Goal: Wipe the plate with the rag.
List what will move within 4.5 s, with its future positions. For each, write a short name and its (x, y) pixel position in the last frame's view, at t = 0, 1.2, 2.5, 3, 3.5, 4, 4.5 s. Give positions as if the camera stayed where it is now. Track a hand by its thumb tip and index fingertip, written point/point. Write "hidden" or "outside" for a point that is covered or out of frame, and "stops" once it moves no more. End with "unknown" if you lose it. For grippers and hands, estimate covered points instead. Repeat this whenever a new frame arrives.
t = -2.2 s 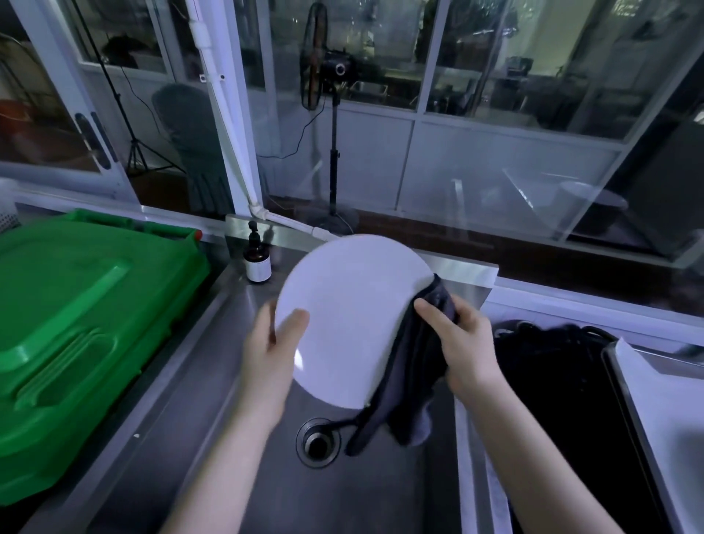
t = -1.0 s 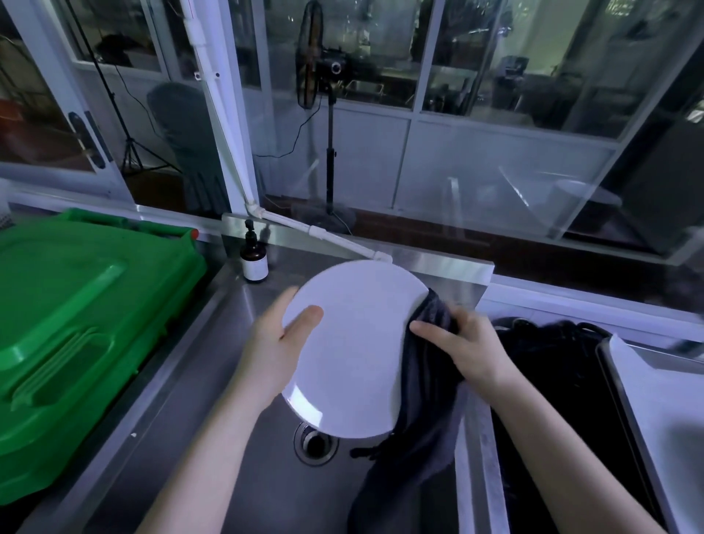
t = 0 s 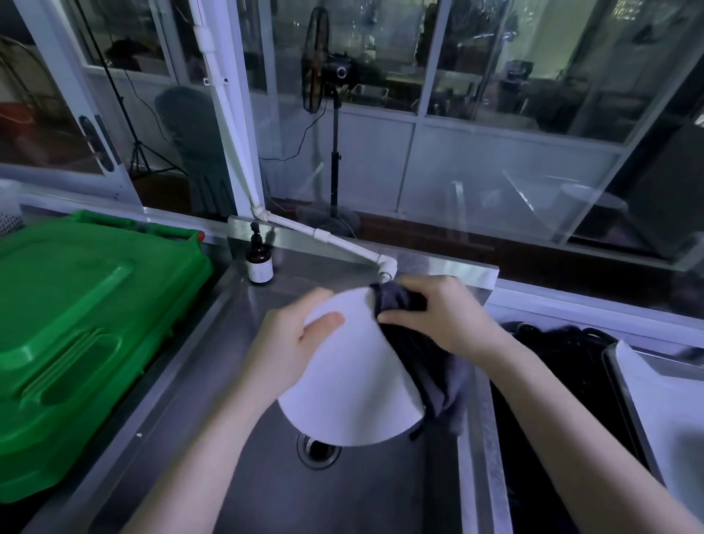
white round plate: (352, 367) (354, 335) (340, 328) (348, 334) (330, 365) (326, 352) (346, 333)
dark gray and yellow rag: (427, 358) (413, 373) (418, 354) (403, 387) (408, 363) (370, 416) (363, 415)
left hand: (337, 315)/(335, 310) (301, 299)/(299, 278) (319, 279)/(316, 280) (300, 310)/(305, 301) (353, 316)/(346, 302) (301, 308)/(305, 319) (304, 334)/(291, 311)
right hand: (378, 314)/(402, 306) (410, 305)/(411, 307) (395, 297)/(404, 298) (406, 310)/(405, 311) (364, 320)/(388, 318) (389, 374)/(368, 348) (359, 394)/(352, 356)

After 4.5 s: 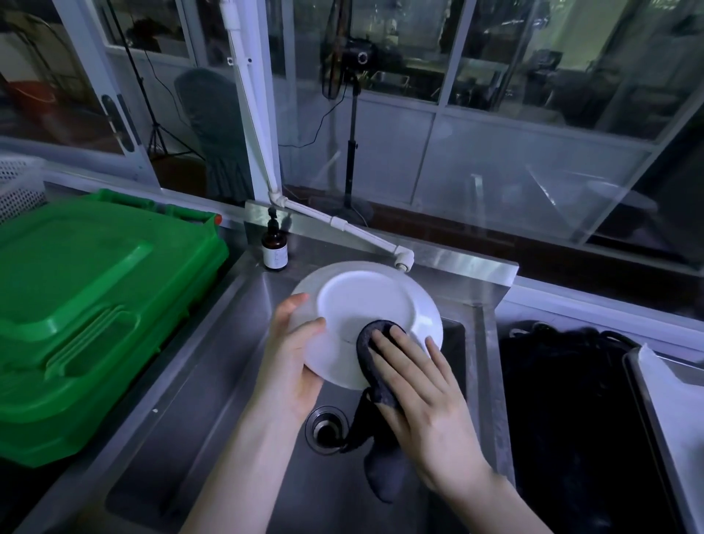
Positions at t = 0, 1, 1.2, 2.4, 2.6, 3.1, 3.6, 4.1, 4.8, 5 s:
white round plate: (365, 323) (355, 313) (359, 316) (363, 331) (359, 324) (361, 292) (342, 298) (352, 305) (364, 335) (352, 342)
dark gray and yellow rag: (381, 405) (391, 381) (395, 375) (373, 358) (405, 366) (318, 358) (396, 381) (369, 393) (382, 424) (387, 443)
left hand: (323, 321)/(311, 298) (325, 308)/(322, 270) (330, 303)/(326, 258) (330, 311)/(322, 254) (324, 301)/(311, 250) (302, 284)/(290, 246) (287, 285)/(270, 249) (311, 296)/(298, 254) (332, 320)/(320, 281) (318, 331)/(313, 295)
right hand: (377, 384)/(372, 346) (398, 298)/(413, 259) (390, 293)/(398, 249) (346, 314)/(338, 266) (390, 277)/(392, 240) (323, 385)/(316, 335) (409, 320)/(416, 272) (394, 310)/(406, 264) (412, 385)/(418, 339) (414, 419)/(420, 386)

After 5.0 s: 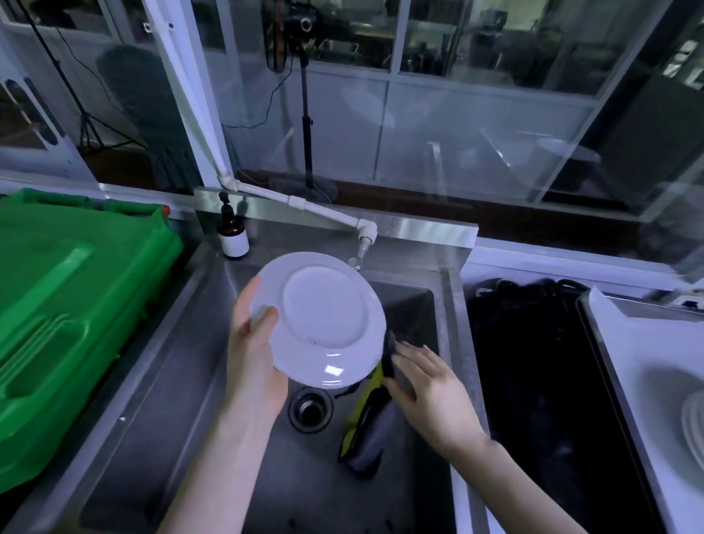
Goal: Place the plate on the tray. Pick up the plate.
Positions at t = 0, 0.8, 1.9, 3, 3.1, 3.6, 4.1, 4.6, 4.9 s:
white round plate: (318, 319) (369, 283) outside outside outside outside outside outside outside
left hand: (281, 312)/(272, 276) (292, 249)/(306, 257) outside outside outside outside outside outside outside
right hand: (388, 386)/(391, 353) (435, 283)/(430, 281) outside outside outside outside outside outside outside

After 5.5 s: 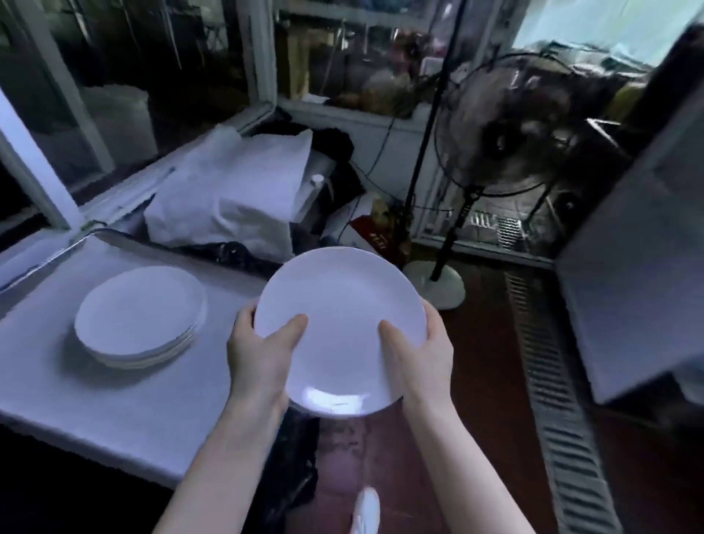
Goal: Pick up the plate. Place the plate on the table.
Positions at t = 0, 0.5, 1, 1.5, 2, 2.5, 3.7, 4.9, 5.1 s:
white round plate: (341, 330) outside outside hidden hidden hidden hidden hidden hidden
left hand: (304, 315)/(282, 298) outside outside unknown
right hand: (385, 323)/(409, 290) outside unknown

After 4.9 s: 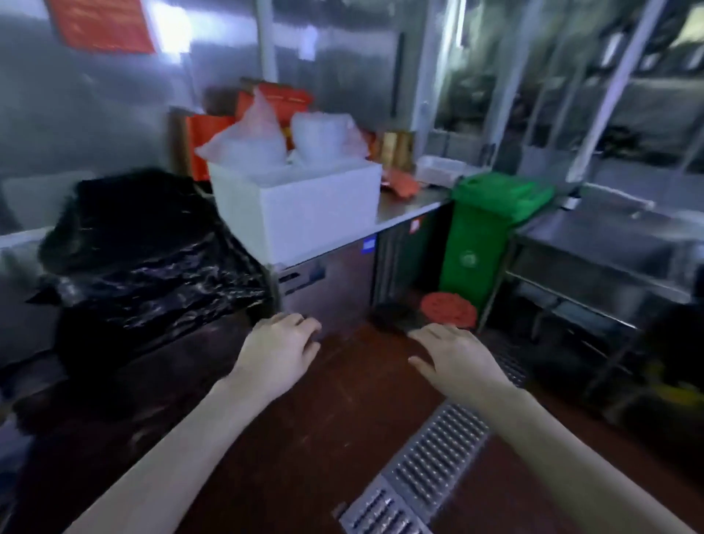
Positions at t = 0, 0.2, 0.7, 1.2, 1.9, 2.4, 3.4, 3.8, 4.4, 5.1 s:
left hand: (318, 336)/(322, 323) (486, 317)/(488, 307) outside outside outside outside outside outside outside outside
right hand: (407, 354)/(405, 328) (578, 353)/(576, 330) outside outside outside outside outside outside outside outside

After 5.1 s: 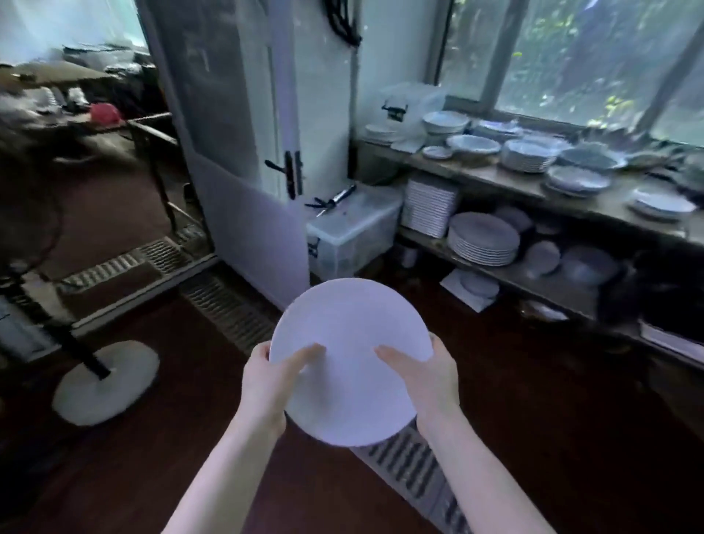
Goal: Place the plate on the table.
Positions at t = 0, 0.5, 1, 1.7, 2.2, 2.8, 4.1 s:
stack of white plates: (351, 361) (591, 288) (641, 233) (697, 200) (684, 194) (680, 196) (677, 195)
left hand: (324, 346)/(297, 343) (579, 257)/(551, 264) (637, 208)/(611, 217) (690, 185)/(666, 190) (674, 184)/(654, 186) (665, 191)/(648, 192) (665, 188)/(650, 194)
right hand: (375, 349)/(400, 332) (624, 282)/(667, 277) (665, 232)/(699, 231) outside (699, 192)/outside (697, 192)/outside (693, 194)/outside

